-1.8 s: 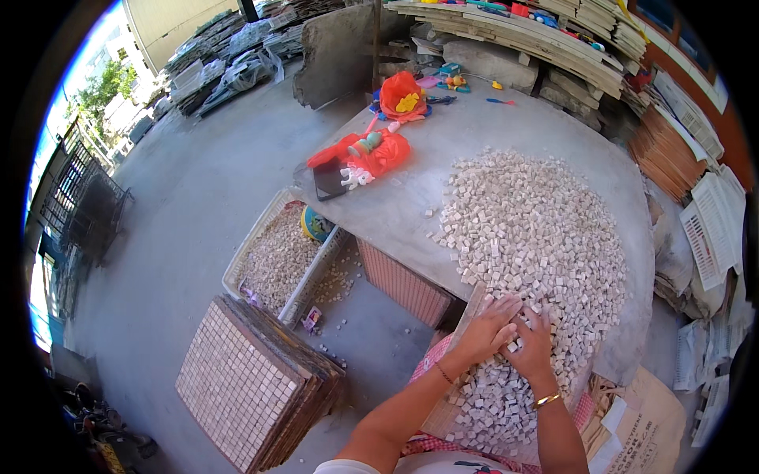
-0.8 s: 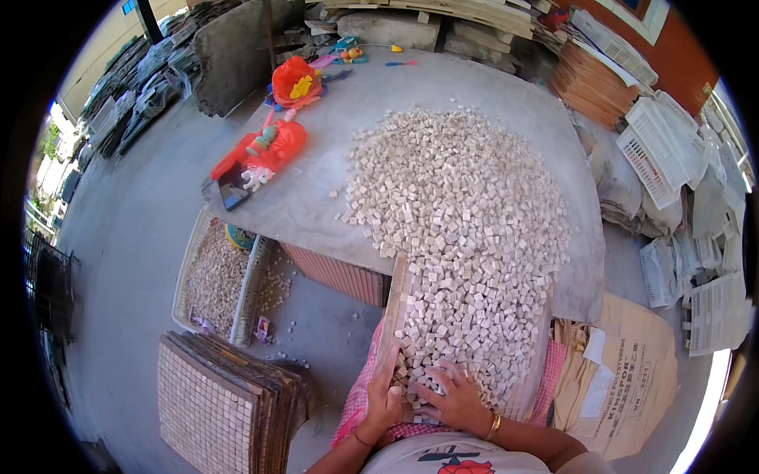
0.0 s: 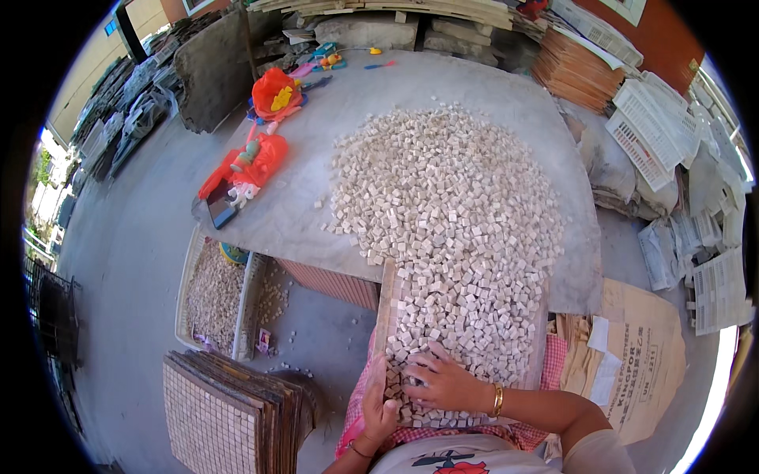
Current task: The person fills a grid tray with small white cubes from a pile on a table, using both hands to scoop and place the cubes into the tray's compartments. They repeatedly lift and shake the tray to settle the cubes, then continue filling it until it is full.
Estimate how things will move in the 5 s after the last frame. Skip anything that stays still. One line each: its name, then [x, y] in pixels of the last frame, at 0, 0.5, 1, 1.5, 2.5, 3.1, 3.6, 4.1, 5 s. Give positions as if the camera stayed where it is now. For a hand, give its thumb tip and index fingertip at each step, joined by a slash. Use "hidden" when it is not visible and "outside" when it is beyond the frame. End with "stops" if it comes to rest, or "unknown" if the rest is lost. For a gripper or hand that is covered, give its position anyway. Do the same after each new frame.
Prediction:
square grid tray of white cubes: [460, 348] [459, 347] [458, 350] [432, 350] [452, 318] [436, 322] [458, 348] stops
left hand: [393, 397]/[382, 358] [383, 347]/[378, 310] [399, 300]/[384, 268] [383, 310]/[386, 277] [354, 381]/[349, 380] [362, 335]/[358, 333] [428, 325]/[426, 290] [446, 397]/[439, 343] [470, 268]/[464, 238]
right hand: [420, 400]/[411, 392] [422, 305]/[422, 297] [405, 296]/[417, 259] [447, 274]/[449, 236] [449, 244]/[458, 205] [438, 251]/[448, 210] [437, 282]/[427, 249] [441, 379]/[448, 350] [465, 250]/[473, 236]

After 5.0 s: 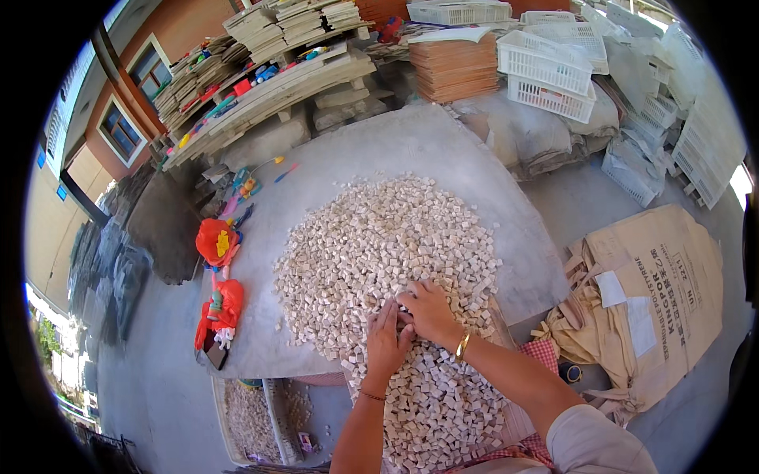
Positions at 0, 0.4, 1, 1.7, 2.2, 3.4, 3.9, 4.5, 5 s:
square grid tray of white cubes: [429, 397] [433, 391] [439, 384] [441, 384] [436, 385] [433, 393] stops
left hand: [411, 328]/[395, 305] [444, 373]/[435, 358] [461, 411]/[441, 372] [468, 424]/[456, 388] [485, 431]/[493, 411] [495, 448]/[499, 430] [453, 450]/[456, 438] [466, 422]/[436, 390] [409, 383]/[371, 353]
right hand: [401, 315]/[401, 300] [435, 384]/[433, 369] [463, 392]/[470, 372] [459, 410]/[460, 381] [489, 427]/[495, 404] [510, 440]/[517, 419] [475, 449]/[467, 421] [455, 391]/[437, 373] [494, 369]/[487, 349]

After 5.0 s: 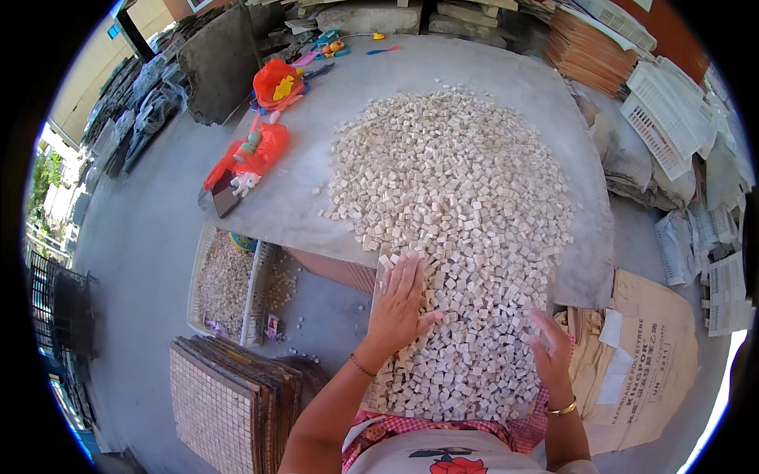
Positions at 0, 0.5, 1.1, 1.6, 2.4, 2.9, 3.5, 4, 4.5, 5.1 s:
square grid tray of white cubes: [463, 338] [457, 341] [458, 341] [461, 341] [456, 338] [459, 340] [462, 344] [456, 343] [460, 342] [462, 172]
left hand: [444, 312]/[419, 260] [467, 360]/[458, 319] [429, 395]/[410, 347] [487, 336]/[477, 288] [433, 418]/[429, 377] [473, 335]/[466, 289] [400, 347]/[387, 313] [355, 361]/[360, 366] [354, 358]/[366, 368] [356, 187]/[369, 189]
right hand: [530, 337]/[532, 314] [450, 322]/[446, 286] [411, 383]/[397, 343] [483, 306]/[482, 275] [445, 413]/[438, 385] [486, 324]/[487, 298] [540, 369]/[554, 345] [552, 375]/[540, 364] [543, 385]/[534, 378] [557, 199]/[539, 203]

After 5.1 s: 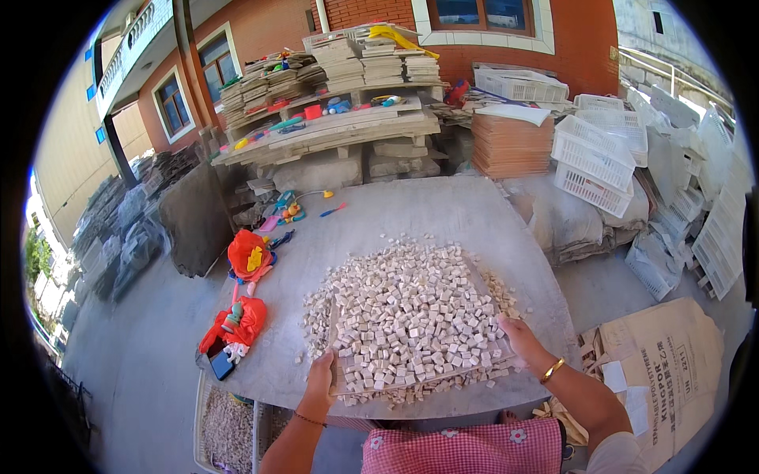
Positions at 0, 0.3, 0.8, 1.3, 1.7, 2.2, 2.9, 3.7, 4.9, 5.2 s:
square grid tray of white cubes: [415, 326] [405, 298] [405, 288] [402, 294] [404, 288] [399, 294] [401, 295] [407, 312] [408, 304] [409, 303]
left hand: [331, 354]/[343, 353] [326, 333]/[338, 333] [321, 309]/[332, 310] [319, 320]/[331, 321] [323, 317]/[334, 318] [311, 303]/[323, 308] [317, 320]/[330, 320] [336, 341]/[336, 346] [450, 304]/[445, 282] [429, 331]/[429, 312]
right hand: [502, 320]/[489, 329] [485, 290]/[481, 312] [482, 276]/[471, 291] [475, 272]/[472, 295] [479, 271]/[478, 296] [471, 280]/[470, 301] [472, 266]/[483, 294] [487, 315]/[486, 327] [472, 315]/[480, 324] [471, 314]/[479, 323]

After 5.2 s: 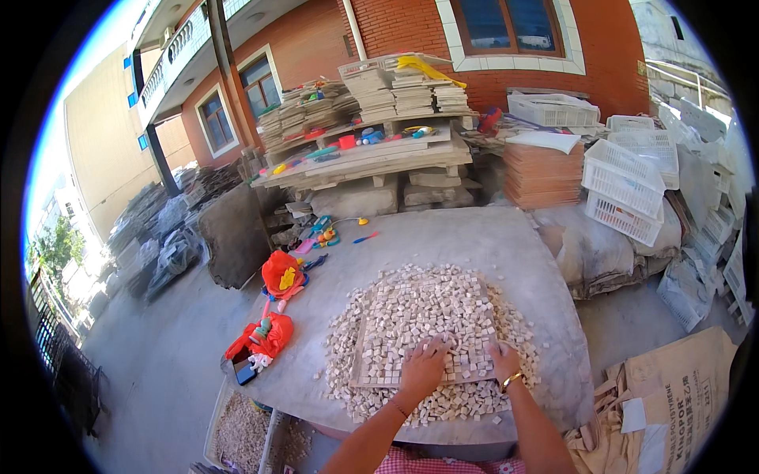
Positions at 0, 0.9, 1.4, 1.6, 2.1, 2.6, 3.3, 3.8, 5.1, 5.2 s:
square grid tray of white cubes: [427, 332] [425, 333] [427, 332] [432, 330] [427, 332] [425, 328] [419, 321] [414, 325] [410, 343] [413, 335]
left hand: [442, 361]/[444, 342] [477, 317]/[471, 299] [439, 348]/[436, 329] [415, 357]/[412, 340] [358, 363]/[357, 368] [344, 348]/[353, 348] [335, 343]/[344, 344] [330, 346]/[334, 350] [327, 360]/[330, 368] [329, 358]/[331, 365]
right hand: [486, 346]/[495, 355] [490, 347]/[496, 354] [496, 340]/[499, 345] [498, 340]/[501, 345] [502, 339]/[501, 346] [505, 320]/[502, 331] [499, 329]/[495, 340] [493, 321]/[487, 332] [497, 357]/[493, 368] [496, 358]/[493, 369]

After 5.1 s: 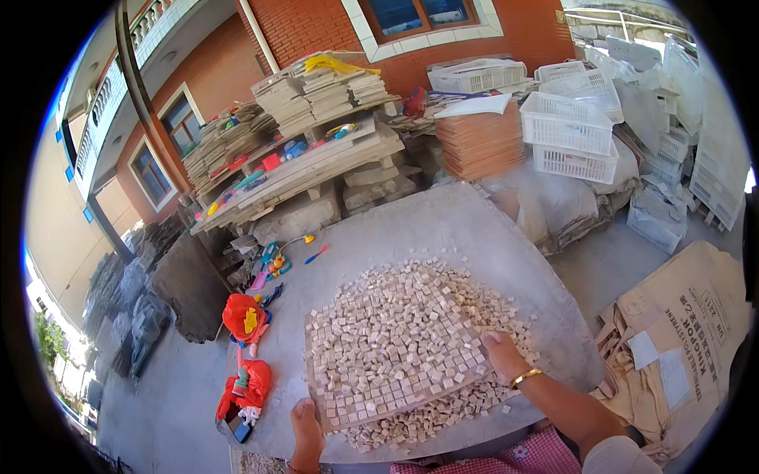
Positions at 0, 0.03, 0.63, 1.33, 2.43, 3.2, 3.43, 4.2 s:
square grid tray of white cubes: [391, 355] [392, 346] [413, 351] [414, 354] [424, 342] [423, 353] [424, 342] [433, 319]
left hand: [314, 396]/[319, 404] [315, 394]/[320, 400] [344, 407]/[350, 415] [411, 331]/[406, 310] [393, 353]/[378, 338] [446, 296]/[433, 286] [452, 303]/[447, 302] [397, 379]/[390, 369]
right hand: [487, 343]/[487, 355] [487, 344]/[487, 356] [500, 342]/[501, 348] [497, 349]/[496, 352] [510, 328]/[510, 325] [524, 328]/[524, 323] [519, 326]/[526, 316] [514, 316]/[512, 308]

